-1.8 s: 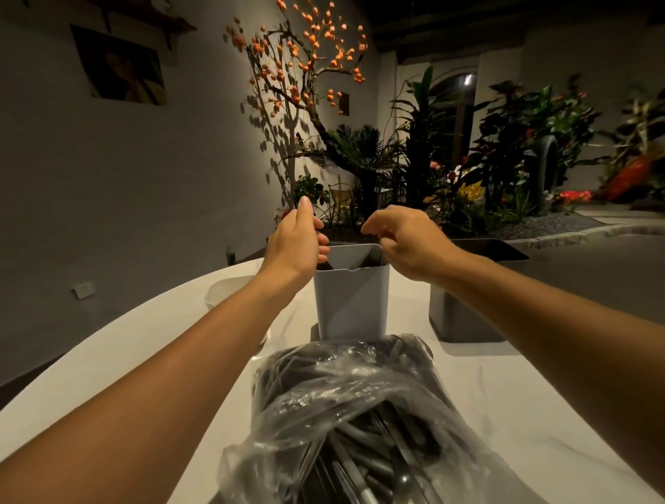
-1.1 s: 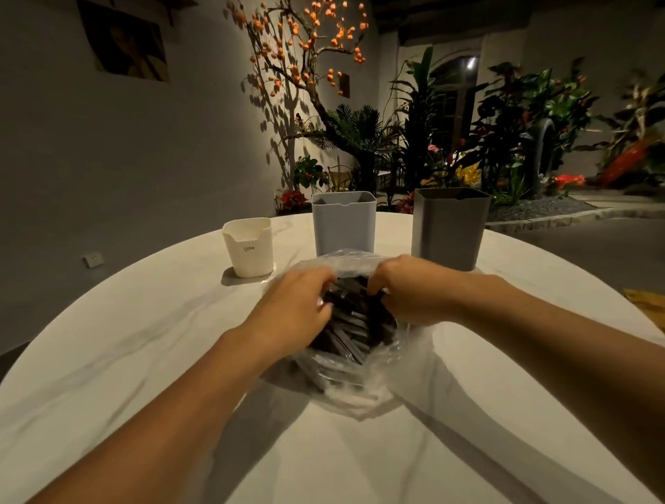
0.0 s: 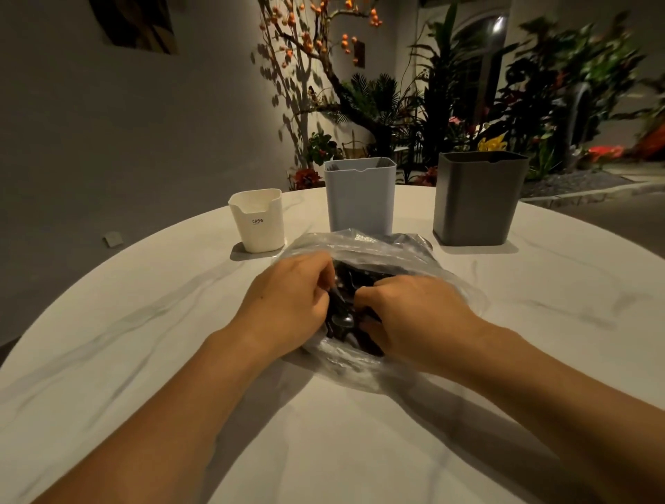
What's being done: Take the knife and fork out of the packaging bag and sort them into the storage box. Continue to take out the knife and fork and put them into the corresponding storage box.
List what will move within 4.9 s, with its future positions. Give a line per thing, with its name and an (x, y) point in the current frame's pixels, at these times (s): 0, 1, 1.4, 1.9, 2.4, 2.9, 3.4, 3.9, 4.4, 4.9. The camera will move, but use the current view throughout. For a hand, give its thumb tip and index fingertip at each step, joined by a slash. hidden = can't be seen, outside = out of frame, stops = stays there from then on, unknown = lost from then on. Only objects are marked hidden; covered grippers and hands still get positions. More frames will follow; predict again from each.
clear plastic bag of cutlery: (364, 310) (364, 310) (364, 306) (362, 311) (367, 310) (369, 329) (369, 323) stops
bunch of dark plastic forks: hidden hidden hidden (357, 284) (363, 281) (359, 283) (379, 280) (305, 236) (300, 244) (330, 245)
left hand: (321, 286)/(332, 283) (316, 279)/(324, 275) (329, 280)/(333, 268) (344, 298)/(360, 271) (347, 302)/(359, 267) (352, 295)/(359, 262) (371, 287)/(379, 256) (291, 198)/(325, 210) (264, 197)/(296, 208) (355, 225)/(350, 233)
right hand: (354, 318)/(352, 307) (351, 296)/(353, 292) (352, 295)/(352, 285) (347, 301)/(353, 284) (364, 294)/(366, 275) (333, 279)/(343, 269) (392, 219)/(369, 251) (397, 213)/(354, 245) (341, 260)/(324, 263) (357, 255)/(343, 238)

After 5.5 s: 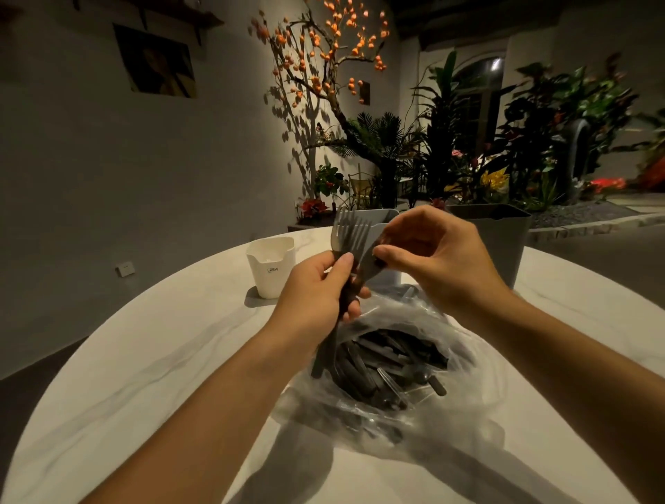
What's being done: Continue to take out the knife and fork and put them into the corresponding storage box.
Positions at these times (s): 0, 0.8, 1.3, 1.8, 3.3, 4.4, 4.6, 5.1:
clear plastic bag of cutlery: (387, 369) (387, 369) (387, 369) (387, 369) (387, 369) (369, 346) (373, 354) (375, 358)
bunch of dark plastic forks: (344, 286) (373, 209) (380, 170) (372, 166) (375, 219) stops
left hand: (346, 255)/(364, 267) (346, 183)/(370, 219) (353, 150)/(383, 183) (368, 154)/(375, 172) (340, 220)/(354, 198) (345, 351)/(355, 321) (351, 351)/(362, 321) (375, 368)/(378, 324)
right hand: (377, 254)/(381, 233) (388, 184)/(385, 159) (381, 148)/(382, 122) (376, 135)/(375, 109) (393, 206)/(382, 195) (375, 371)/(370, 313) (379, 369)/(385, 325) (384, 360)/(388, 333)

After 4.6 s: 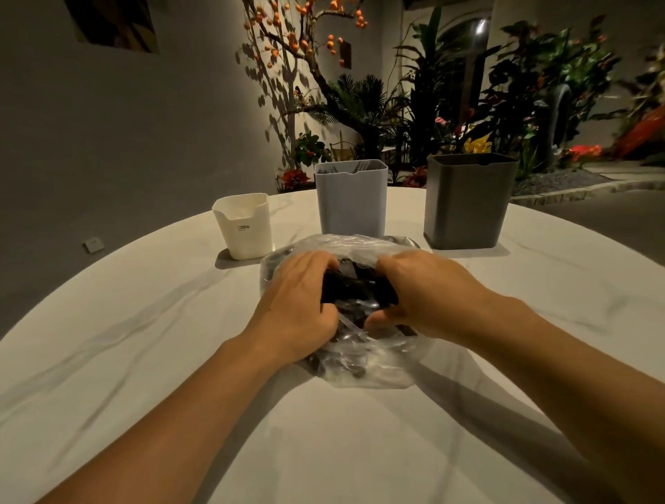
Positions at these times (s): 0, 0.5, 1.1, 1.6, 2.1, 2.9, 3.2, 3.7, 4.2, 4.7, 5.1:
clear plastic bag of cutlery: (353, 312) (354, 313) (353, 314) (355, 316) (351, 321) (355, 346) stops
pair of dark plastic forks: hidden hidden hidden hidden (356, 305) (330, 244) (273, 218) (272, 229) (283, 236) (291, 234) (305, 238)
small clear plastic spoon: hidden hidden hidden hidden hidden hidden hidden hidden hidden (431, 356) (421, 338)
left hand: (328, 304)/(339, 272) (354, 320)/(357, 274) (344, 309)/(351, 293) (330, 313)/(342, 298) (357, 310)/(372, 287) (348, 256)/(342, 246) (290, 205)/(296, 209) (262, 201)/(285, 216) (292, 207)/(303, 226) (318, 218)/(335, 250) (355, 252)/(344, 230)
right hand: (358, 321)/(365, 276) (363, 311)/(367, 283) (371, 311)/(371, 282) (369, 303)/(376, 283) (348, 308)/(345, 277) (380, 241)/(365, 274) (385, 240)/(377, 256) (382, 250)/(370, 233) (356, 262)/(346, 274) (359, 260)/(347, 262) (368, 252)/(357, 253)

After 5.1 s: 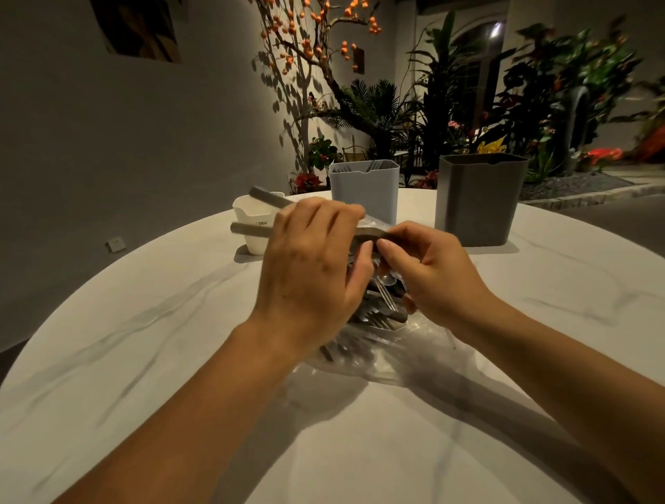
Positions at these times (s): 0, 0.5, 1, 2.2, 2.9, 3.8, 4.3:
pair of dark plastic forks: (322, 227) (350, 252) (367, 294) (368, 214) (364, 66) (368, 157) hidden
small clear plastic spoon: (429, 322) (418, 303) (408, 286) (351, 165) (354, 96) (323, 118) (257, 162)
left hand: (368, 240)/(357, 221) (375, 238)/(373, 252) (409, 267)/(393, 265) (339, 180)/(358, 203) (340, 84)/(366, 92) (325, 131)/(333, 142) (226, 157)/(247, 153)
right hand: (380, 242)/(370, 243) (412, 228)/(401, 216) (425, 227)/(409, 208) (391, 167)/(396, 131) (368, 46)/(364, 9) (333, 107)/(328, 98) (258, 148)/(255, 140)

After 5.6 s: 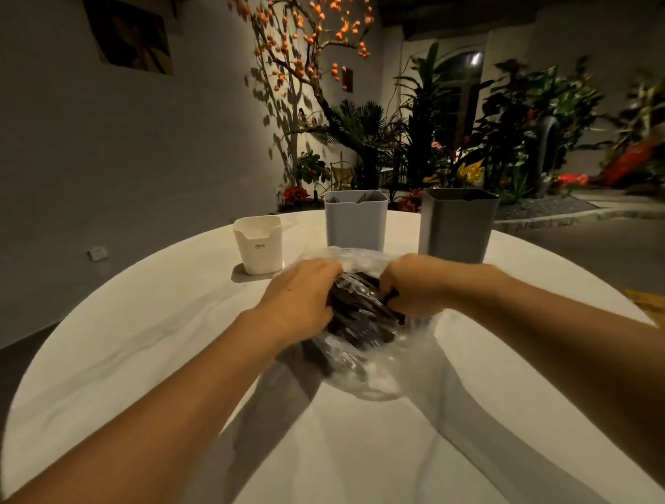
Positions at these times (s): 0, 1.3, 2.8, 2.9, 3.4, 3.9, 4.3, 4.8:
pair of dark plastic forks: hidden (359, 322) (351, 292) (351, 291) (357, 295) (346, 274) (311, 244) (339, 254)
left hand: (332, 307)/(342, 280) (351, 336)/(357, 310) (343, 293)/(349, 282) (339, 290)/(343, 281) (343, 294)/(345, 286) (341, 269)/(342, 266) (310, 229)/(330, 238) (343, 254)/(372, 265)
right hand: (391, 300)/(389, 302) (366, 332)/(372, 323) (361, 317)/(366, 294) (362, 303)/(364, 287) (350, 303)/(374, 291) (406, 245)/(361, 285) (366, 305)/(355, 279) (353, 297)/(339, 319)

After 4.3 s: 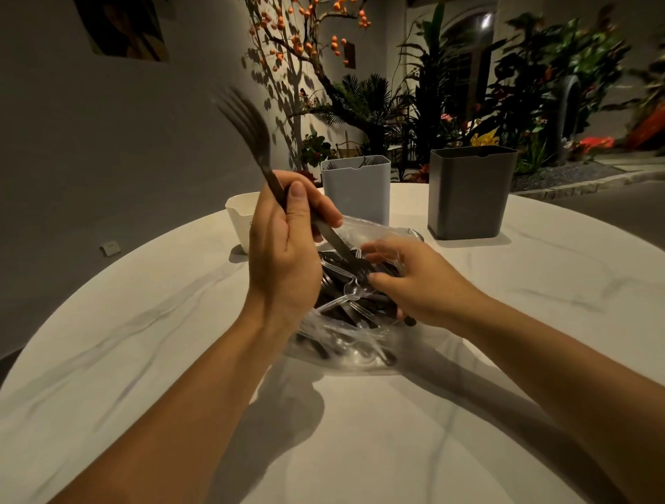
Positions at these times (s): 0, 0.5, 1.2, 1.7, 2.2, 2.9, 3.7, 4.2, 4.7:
pair of dark plastic forks: (296, 203) (332, 215) (372, 241) (355, 234) (341, 205) (349, 206) (357, 185) (355, 175) (354, 138)
small clear plastic spoon: hidden hidden hidden (403, 240) (358, 207) (342, 205) (351, 155) (351, 167) (332, 125)
left hand: (294, 185)/(318, 194) (337, 215)/(370, 225) (348, 257)/(360, 231) (352, 231)/(340, 234) (340, 182)/(355, 206) (360, 219)/(376, 215) (358, 179)/(383, 191) (359, 181)/(389, 197) (335, 133)/(359, 146)
right hand: (369, 275)/(355, 247) (351, 264)/(337, 289) (380, 255)/(371, 271) (422, 192)/(365, 227) (367, 203)/(353, 206) (344, 176)/(355, 184) (351, 125)/(350, 121) (346, 106)/(338, 103) (363, 99)/(347, 54)

